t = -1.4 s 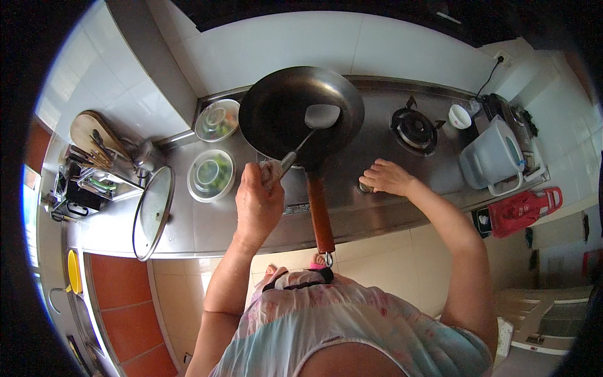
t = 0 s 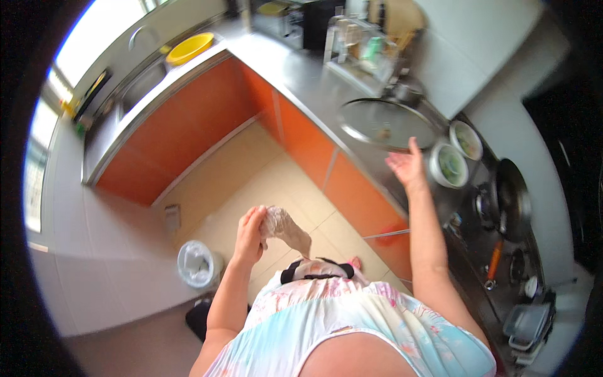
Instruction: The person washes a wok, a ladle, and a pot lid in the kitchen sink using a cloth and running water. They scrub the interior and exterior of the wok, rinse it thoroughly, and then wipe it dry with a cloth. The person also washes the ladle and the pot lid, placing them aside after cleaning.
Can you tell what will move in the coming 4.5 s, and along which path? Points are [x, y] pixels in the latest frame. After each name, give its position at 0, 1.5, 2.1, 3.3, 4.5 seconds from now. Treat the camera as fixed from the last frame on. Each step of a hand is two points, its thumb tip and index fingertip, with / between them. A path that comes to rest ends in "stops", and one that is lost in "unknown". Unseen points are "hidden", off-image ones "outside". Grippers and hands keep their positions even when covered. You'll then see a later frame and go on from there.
glass pot lid with wooden knob: [388, 125] [123, 93] [103, 50] [110, 49] [127, 70]
white dishcloth: [285, 229] [117, 133] [113, 93] [118, 83] [119, 97]
chrome faucet handle: hidden [168, 58] [168, 58] [161, 56] [151, 55]
left hand: [266, 210]/[271, 214] [104, 134]/[118, 128] [110, 95]/[113, 92] [115, 85]/[118, 82] [118, 91]/[119, 95]
right hand: [410, 140]/[400, 147] [142, 87]/[143, 86] [140, 65]/[141, 72] [158, 51]/[163, 53] [144, 63]/[145, 64]

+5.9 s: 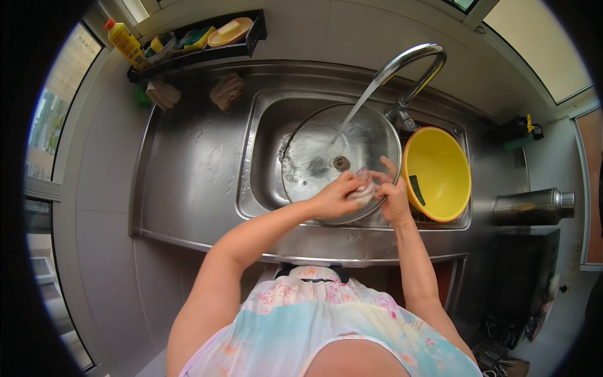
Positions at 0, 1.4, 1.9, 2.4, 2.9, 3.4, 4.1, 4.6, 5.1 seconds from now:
glass pot lid with wooden knob: [341, 163] [325, 159] [326, 149] [344, 157] [360, 146] [358, 157] [347, 162] [350, 148] [323, 158]
white dishcloth: [362, 189] [300, 147] [297, 99] [324, 86] [338, 185] [349, 135] [351, 96] [288, 171] [267, 140]
left hand: [357, 203]/[367, 183] [309, 166]/[305, 147] [310, 111]/[300, 99] [328, 93]/[323, 84] [342, 192]/[339, 177] [348, 141]/[347, 129] [365, 109]/[358, 93] [283, 151]/[295, 154] [274, 131]/[274, 131]
right hand: [383, 191]/[381, 160] [348, 122]/[358, 109] [326, 128]/[338, 137] [374, 138]/[370, 149] [389, 140]/[380, 148] [387, 151]/[379, 161] [383, 161]/[374, 171] [411, 153]/[396, 162] [368, 160]/[364, 168]

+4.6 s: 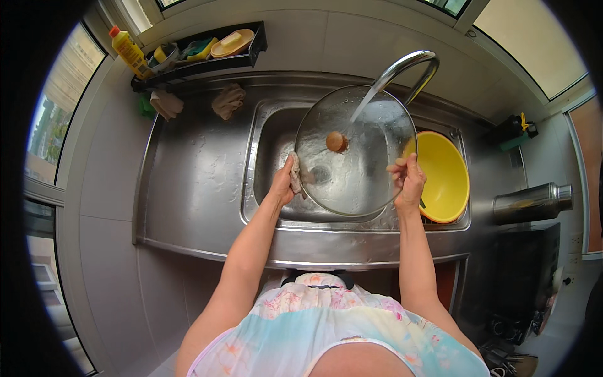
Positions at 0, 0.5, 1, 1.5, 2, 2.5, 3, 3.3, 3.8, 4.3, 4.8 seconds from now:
glass pot lid with wooden knob: [355, 151] [329, 161] [334, 145] [332, 133] [344, 147] [345, 161] [340, 160] [344, 156] [337, 167] [353, 156] [353, 141]
white dishcloth: [295, 174] [275, 143] [292, 106] [292, 99] [298, 127] [332, 101] [365, 184] [320, 193] [351, 116] [313, 190] [295, 183]
left hand: [290, 154]/[301, 158] [283, 134]/[282, 134] [303, 96]/[301, 98] [281, 82]/[288, 88] [300, 114]/[305, 114] [332, 102]/[324, 102] [365, 193]/[360, 174] [318, 197]/[316, 188] [357, 124]/[348, 113] [310, 184]/[315, 184] [287, 163]/[289, 168]
right hand: [414, 154]/[400, 163] [372, 163]/[369, 171] [349, 125]/[336, 128] [352, 122]/[354, 119] [363, 125]/[364, 119] [365, 141]/[369, 141] [375, 141]/[375, 145] [384, 143]/[383, 147] [376, 150]/[375, 156] [390, 147]/[389, 151] [404, 149]/[400, 149]

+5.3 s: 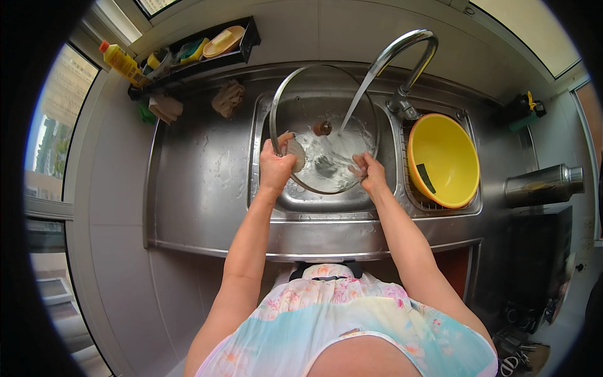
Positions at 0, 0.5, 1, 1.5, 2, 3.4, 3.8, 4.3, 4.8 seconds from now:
glass pot lid with wooden knob: [324, 129] [344, 156] [375, 136] [354, 152] [335, 150] [334, 163] [333, 172] [348, 171] [350, 174]
white dishcloth: [294, 154] hidden hidden hidden [274, 113] [301, 183] [305, 180] [302, 185] [308, 185]
left hand: [290, 157]/[290, 137] [317, 157]/[342, 146] [342, 136]/[366, 131] [326, 155]/[345, 147] [303, 136]/[285, 91] [293, 156]/[298, 168] [298, 165]/[301, 168] [305, 176]/[304, 170] [299, 166]/[309, 184]
right hand: [365, 153]/[363, 154] [373, 171]/[373, 169] [430, 127]/[433, 125] [403, 159]/[395, 128] [379, 149]/[383, 142] [385, 177]/[395, 173] [387, 185]/[397, 182] [404, 184]/[407, 182] [401, 186]/[409, 185]

